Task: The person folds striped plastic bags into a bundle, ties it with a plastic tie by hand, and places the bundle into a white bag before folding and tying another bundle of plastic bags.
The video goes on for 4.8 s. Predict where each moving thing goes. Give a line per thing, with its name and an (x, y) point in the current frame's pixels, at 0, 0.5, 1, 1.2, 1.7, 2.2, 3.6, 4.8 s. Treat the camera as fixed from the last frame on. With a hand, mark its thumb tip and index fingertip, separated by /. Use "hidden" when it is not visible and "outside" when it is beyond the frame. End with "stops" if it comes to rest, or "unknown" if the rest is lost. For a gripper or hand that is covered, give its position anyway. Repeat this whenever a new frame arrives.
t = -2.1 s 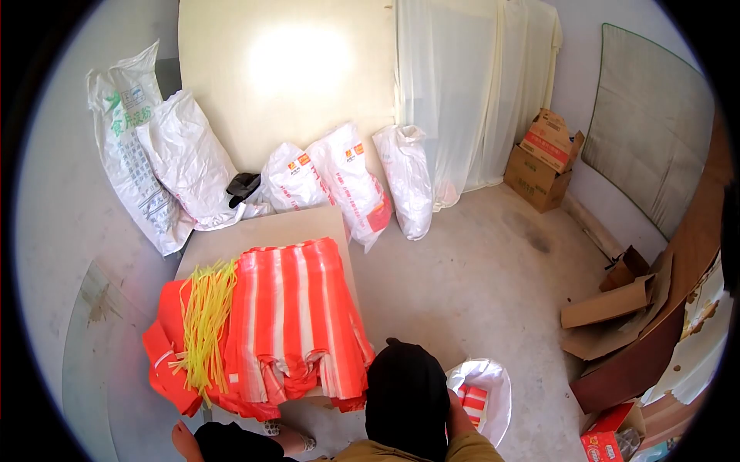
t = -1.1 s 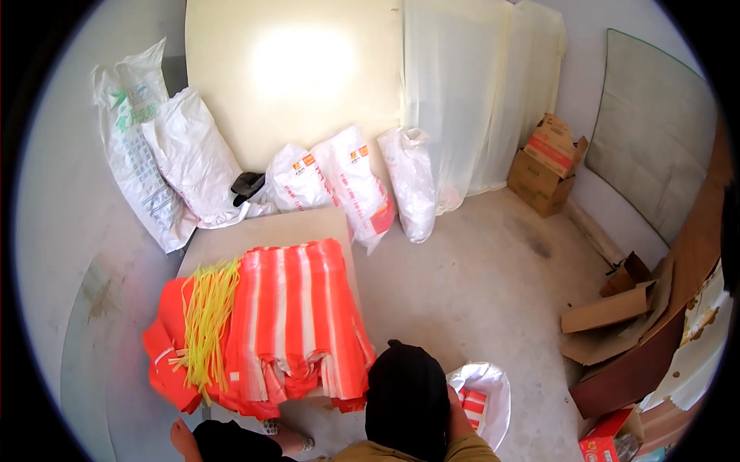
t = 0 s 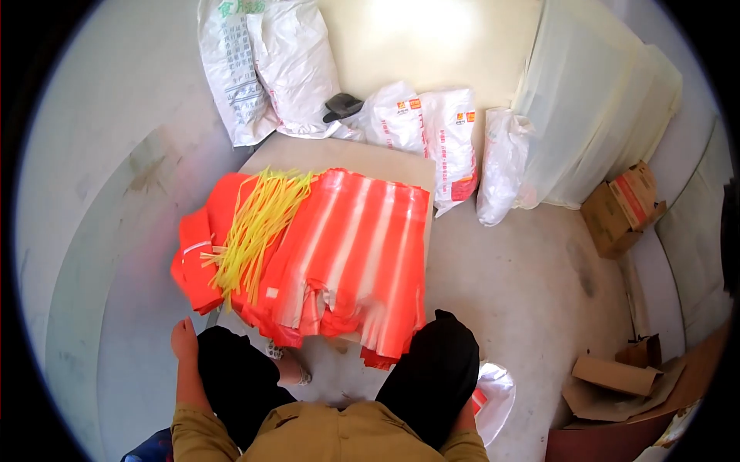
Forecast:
left hand: (186, 317)/(188, 326) (186, 317)/(187, 328) (184, 318)/(184, 323) (184, 315)/(186, 326) (184, 312)/(185, 325) (183, 312)/(186, 327) (188, 315)/(189, 322) (216, 303)/(214, 306)
right hand: (463, 371)/(456, 369) (465, 374)/(457, 373) (463, 372)/(455, 370) (461, 370)/(453, 368) (462, 366)/(453, 364) (464, 365)/(456, 364) (454, 348)/(452, 348) (351, 302)/(344, 298)

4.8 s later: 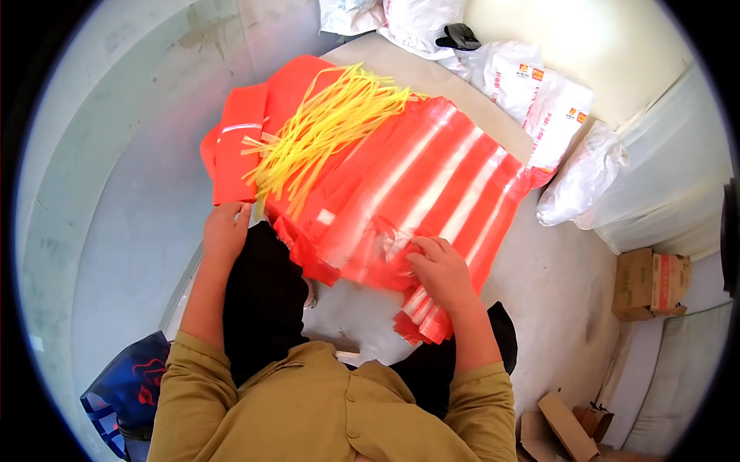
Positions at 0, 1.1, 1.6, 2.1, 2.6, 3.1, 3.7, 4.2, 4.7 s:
left hand: (247, 207)/(242, 208) (391, 235)/(408, 242) (350, 206)/(360, 197) (362, 162)/(367, 159) (365, 199)/(360, 176) (344, 239)/(345, 197) (409, 217)/(413, 193) (400, 238)/(417, 229) (408, 241)/(414, 235)
right hand: (420, 265)/(414, 259) (432, 259)/(430, 233) (428, 254)/(417, 226) (433, 237)/(428, 216) (428, 241)/(426, 218) (426, 262)/(419, 245) (419, 266)/(419, 262) (425, 252)/(424, 243) (434, 225)/(429, 222)

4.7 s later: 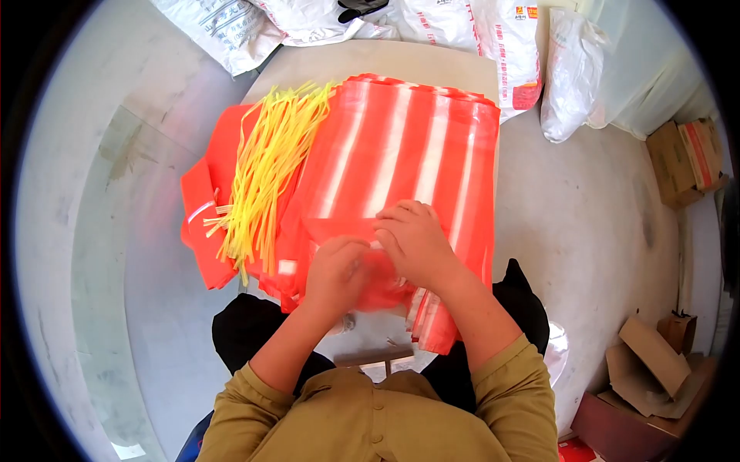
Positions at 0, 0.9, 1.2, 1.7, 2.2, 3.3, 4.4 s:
left hand: (366, 260)/(368, 252) (367, 246)/(365, 243) (364, 245)/(363, 242) (359, 238)/(365, 235) (355, 229)/(360, 230) (366, 251)/(363, 253) (367, 263)/(364, 257)
right hand: (382, 232)/(381, 228) (405, 232)/(406, 221) (470, 233)/(468, 221) (494, 247)/(491, 228) (497, 244)/(492, 223) (465, 303)/(441, 290) (422, 236)/(410, 228)

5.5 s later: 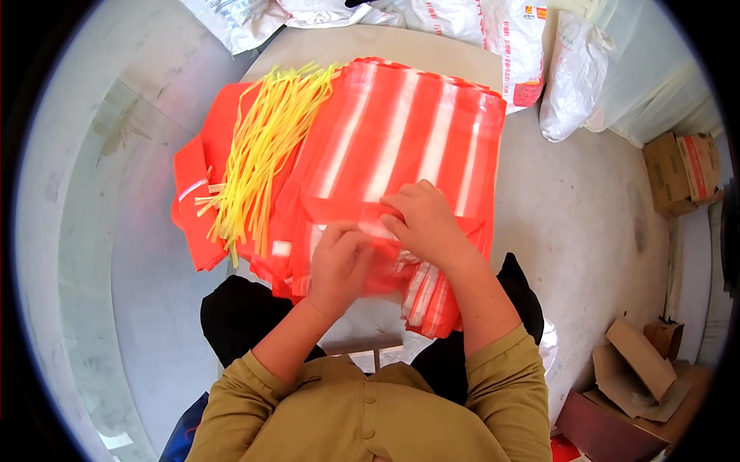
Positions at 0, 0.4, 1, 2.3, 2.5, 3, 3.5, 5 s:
red and white striped plastic bags: (405, 148) (410, 145) (411, 143) (407, 145) (402, 149) (394, 184) (390, 177) (386, 176)
left hand: (367, 250)/(368, 243) (374, 221)/(372, 215) (376, 214)/(373, 207) (331, 218)/(347, 199) (324, 222)/(336, 208) (323, 230)/(314, 232) (323, 211)/(319, 214) (315, 243)/(314, 204)
right hand: (387, 217)/(388, 202) (391, 215)/(393, 209) (396, 241)/(390, 228) (403, 233)/(395, 204) (406, 242)/(401, 219) (412, 235)/(420, 233) (461, 241)/(456, 228) (466, 244)/(456, 211)

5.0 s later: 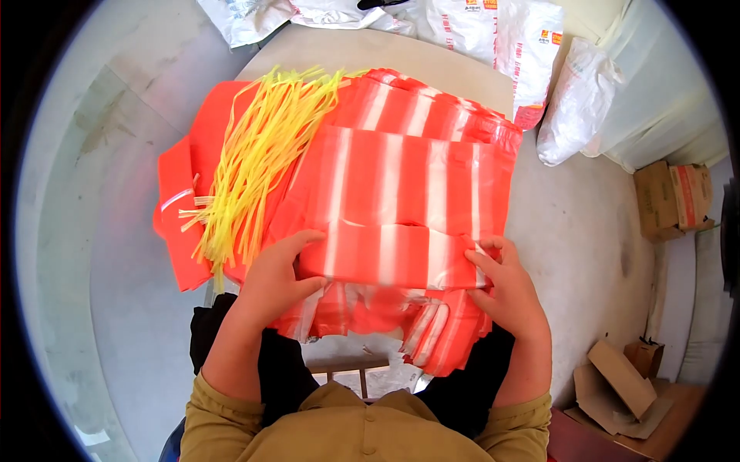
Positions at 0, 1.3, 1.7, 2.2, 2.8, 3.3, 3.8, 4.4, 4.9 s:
red and white striped plastic bags: (402, 213) (409, 220) (405, 224) (403, 228) stops
left hand: (319, 281)/(319, 237) (306, 259)/(313, 253) (314, 229)/(307, 202) (315, 232)/(311, 203) (311, 231)/(311, 206) (312, 225)/(313, 201) (314, 229)/(310, 205) (353, 278)/(359, 217) (326, 268)/(343, 227)
right hand: (478, 289)/(471, 255) (494, 272)/(488, 263) (489, 224)/(489, 225) (486, 224)/(488, 224) (492, 247)/(498, 218) (495, 247)/(490, 240) (425, 276)/(426, 242) (430, 261)/(441, 213) (470, 281)/(460, 235)

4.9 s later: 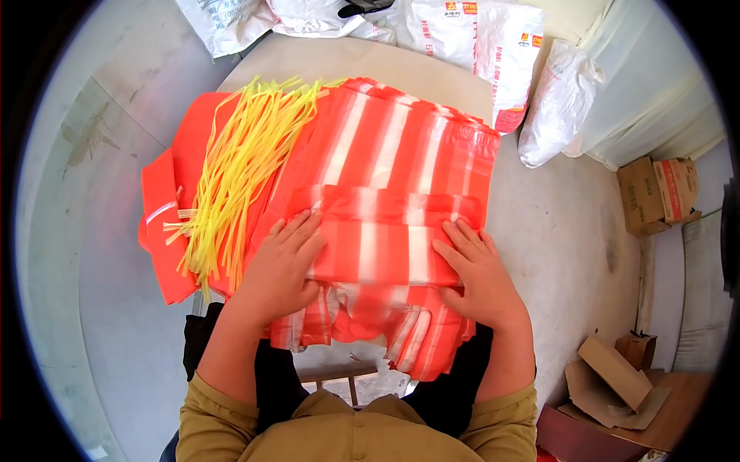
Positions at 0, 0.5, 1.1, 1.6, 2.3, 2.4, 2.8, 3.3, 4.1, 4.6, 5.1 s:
red and white striped plastic bags: (379, 240) (381, 240) (385, 245) (386, 246) (395, 238) (417, 234) (428, 267) (426, 267) (420, 264) (426, 266) (427, 266)
left hand: (307, 278)/(322, 238) (292, 268)/(314, 246) (330, 237)/(325, 199) (363, 267)/(376, 232) (335, 249)/(344, 224) (334, 261)/(341, 235) (410, 320)/(395, 271) (412, 324)/(390, 259) (405, 319)/(392, 251) (405, 330)/(399, 261) (403, 333)/(416, 280)
right hand: (449, 286)/(438, 242) (471, 278)/(452, 252) (445, 241)/(454, 213) (401, 262)/(389, 232) (470, 258)/(468, 230) (487, 237)/(511, 205) (521, 224)/(515, 202) (438, 273)/(453, 225) (447, 276)/(441, 233) (448, 225)/(449, 197) (437, 226)/(441, 193)

